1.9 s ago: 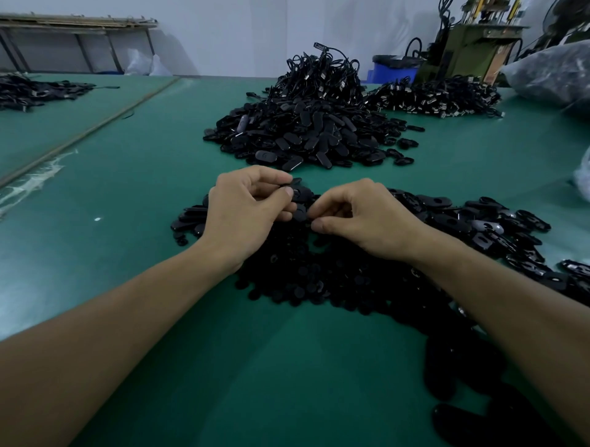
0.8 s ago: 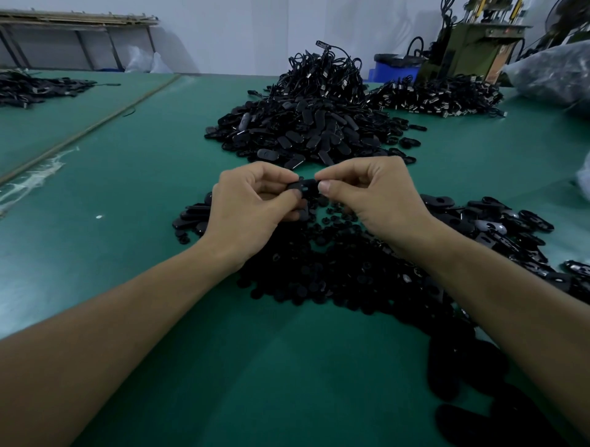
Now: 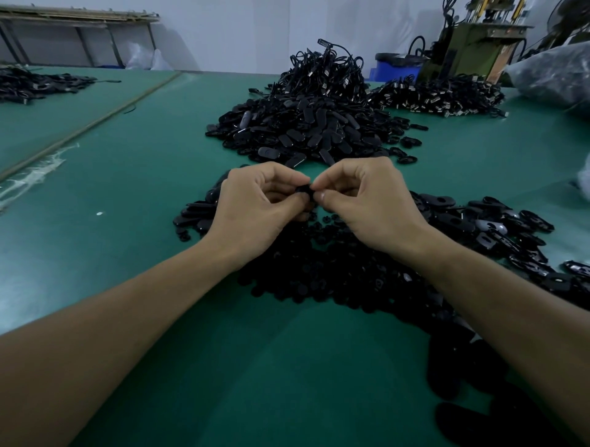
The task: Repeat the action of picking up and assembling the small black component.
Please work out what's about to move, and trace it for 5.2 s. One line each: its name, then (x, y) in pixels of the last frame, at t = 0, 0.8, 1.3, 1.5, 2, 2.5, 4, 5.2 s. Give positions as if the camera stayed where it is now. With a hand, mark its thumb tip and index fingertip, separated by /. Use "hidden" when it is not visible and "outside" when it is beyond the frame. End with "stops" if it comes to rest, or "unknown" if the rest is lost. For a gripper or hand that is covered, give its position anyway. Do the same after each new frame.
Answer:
left hand: (306, 199)/(309, 186) (305, 199)/(307, 185) (310, 200)/(309, 184) (311, 199)/(310, 184) (310, 199)/(307, 186) (304, 194)/(305, 185) (309, 186)/(307, 180) (291, 178)/(292, 175)
right hand: (318, 193)/(312, 191) (314, 193)/(312, 184) (316, 197)/(318, 192) (316, 195)/(319, 192) (316, 196)/(317, 191) (323, 185)/(316, 186) (319, 186)/(315, 178) (322, 223)/(329, 222)

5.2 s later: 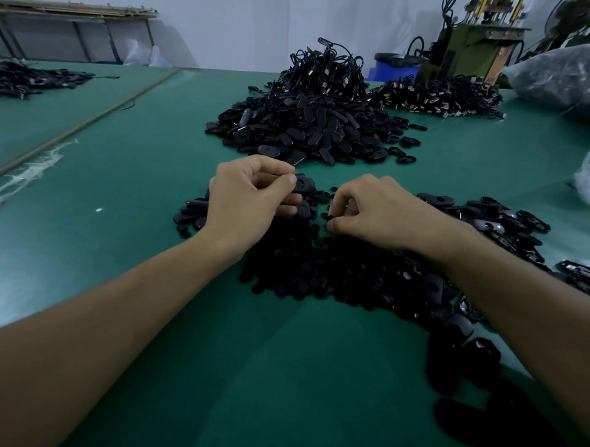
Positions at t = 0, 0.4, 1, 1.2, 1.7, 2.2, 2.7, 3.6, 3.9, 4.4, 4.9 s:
black oval plastic shell: (300, 184) (300, 184) (299, 183) (302, 184) (302, 173) (305, 168) (307, 174) (305, 187) (295, 190) (305, 185) (307, 189)
left hand: (291, 177)/(293, 173) (291, 179)/(292, 174) (291, 179)/(292, 174) (294, 180)/(294, 174) (293, 171)/(292, 166) (300, 171)/(298, 160) (308, 177)/(305, 164) (310, 196)/(314, 180) (304, 196)/(304, 187) (311, 196)/(304, 175) (312, 199)/(308, 181)
right hand: (322, 222)/(329, 220) (323, 202)/(318, 207) (323, 194)/(312, 195) (320, 187)/(316, 180) (320, 177)/(316, 173) (324, 173)/(319, 165) (321, 170)/(313, 168) (322, 185)/(315, 181) (318, 186)/(301, 186) (317, 189)/(315, 181) (316, 193)/(317, 189)

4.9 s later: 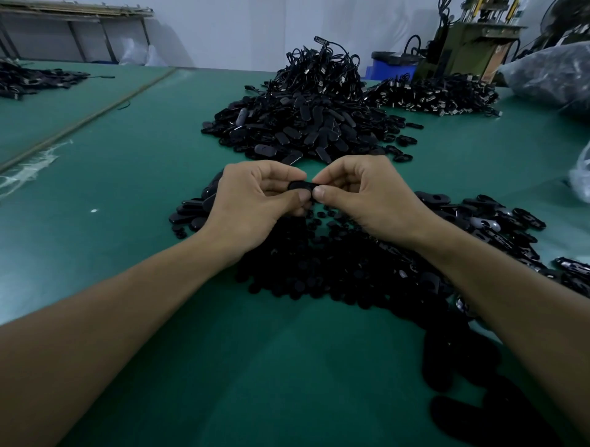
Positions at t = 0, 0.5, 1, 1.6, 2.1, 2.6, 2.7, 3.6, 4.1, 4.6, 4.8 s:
black oval plastic shell: (303, 187) (302, 186) (288, 181) (252, 175) hidden hidden hidden hidden hidden hidden hidden
black oval plastic shell: hidden hidden hidden (362, 191) (307, 179) (308, 179) (308, 182) (294, 179) stops
left hand: (308, 197)/(304, 180) (307, 197)/(304, 181) (291, 180)/(293, 171) (266, 169)/(266, 162) (301, 165)/(308, 176) (298, 177)/(298, 166) (298, 179)/(297, 169) (289, 178)/(286, 167) (294, 183)/(289, 170) stops
right hand: (312, 191)/(313, 187) (311, 187)/(313, 187) (343, 171)/(335, 168) (367, 190)/(361, 188) (308, 183)/(313, 176) (319, 181)/(316, 177) (319, 182)/(317, 180) (305, 227)/(312, 228) (306, 224)/(309, 221) (302, 200)/(304, 199) (300, 204)/(302, 198)

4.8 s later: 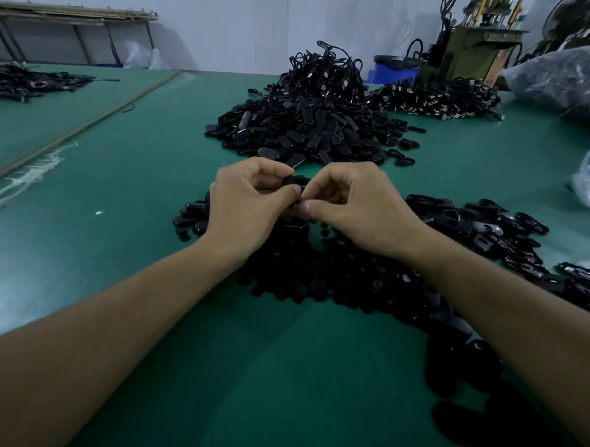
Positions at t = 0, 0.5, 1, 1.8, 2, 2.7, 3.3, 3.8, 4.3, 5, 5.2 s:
black oval plastic shell: (297, 184) (294, 182) (296, 182) (306, 180) (306, 180) (306, 183) (292, 180) (307, 183) stops
small round black button: hidden (311, 192) (320, 184) (313, 184) hidden hidden hidden hidden hidden hidden hidden
left hand: (298, 188)/(291, 175) (294, 185)/(286, 173) (295, 185)/(286, 174) (305, 190)/(298, 177) (307, 191)/(300, 178) (308, 191)/(311, 174) (294, 182)/(294, 166) (307, 190)/(305, 172) (309, 192)/(307, 175) stops
right hand: (302, 207)/(304, 202) (314, 196)/(309, 191) (316, 189)/(322, 177) (318, 186)/(316, 184) (319, 184)/(316, 182) (323, 183)/(308, 173) (314, 184)/(298, 169) (316, 191)/(315, 185) (317, 194)/(317, 189) (318, 190)/(317, 190) (318, 187)/(318, 188)

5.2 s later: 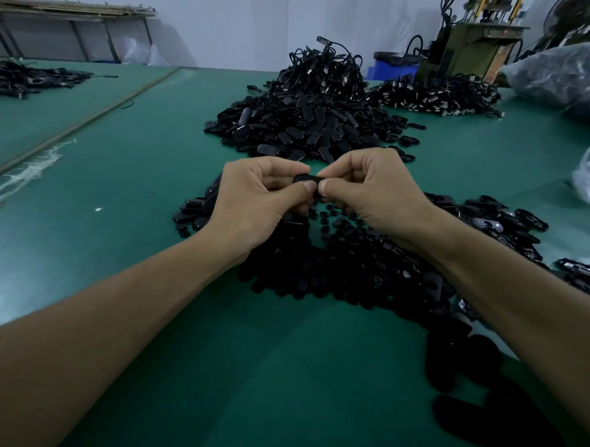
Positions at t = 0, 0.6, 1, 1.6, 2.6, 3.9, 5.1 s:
black oval plastic shell: (310, 182) (289, 176) hidden hidden hidden hidden hidden
black oval plastic shell: hidden hidden (359, 194) (351, 190) (307, 179) (295, 168) (297, 167)
left hand: (311, 188)/(307, 174) (283, 166)/(287, 161) (268, 167)/(273, 170) (306, 184)/(311, 173) (322, 191)/(311, 171) (289, 175)/(297, 149) (292, 176)/(299, 150)
right hand: (319, 184)/(319, 185) (349, 185)/(350, 168) (363, 191)/(368, 200) (355, 189)/(351, 187) (319, 186)/(322, 185) (301, 210)/(311, 220) (317, 185)/(322, 196)

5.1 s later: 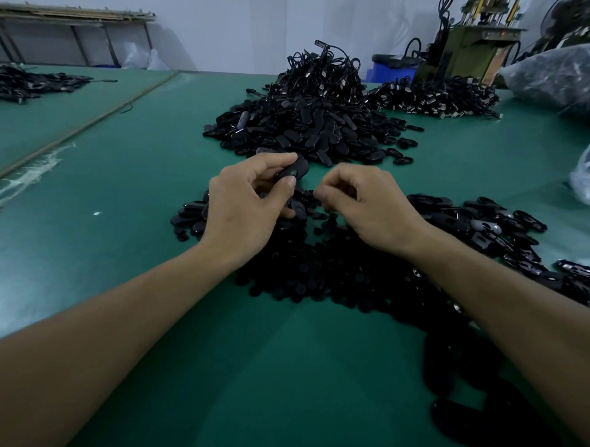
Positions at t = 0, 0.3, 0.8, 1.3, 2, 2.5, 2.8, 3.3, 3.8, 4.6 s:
black oval plastic shell: (294, 170) (292, 173) (293, 175) (292, 173) (293, 173) (296, 179) (299, 182) stops
small round black button: (315, 194) (317, 185) (319, 179) (314, 186) (311, 186) (303, 182) hidden hidden hidden hidden
left hand: (289, 179)/(296, 152) (290, 179)/(289, 154) (294, 180)/(292, 161) (290, 178)/(286, 155) (292, 180)/(291, 164) (296, 183)/(298, 169) (301, 187)/(306, 175) (302, 188)/(309, 177) (304, 198)/(313, 182) (307, 192)/(310, 178)
right hand: (314, 188)/(320, 198) (316, 186)/(317, 181) (319, 182)/(317, 178) (321, 182)/(308, 182) (308, 191)/(310, 185) (307, 188)/(305, 179) (307, 193)/(310, 181) (312, 185)/(304, 179) (316, 190)/(324, 183) (314, 190)/(309, 179)

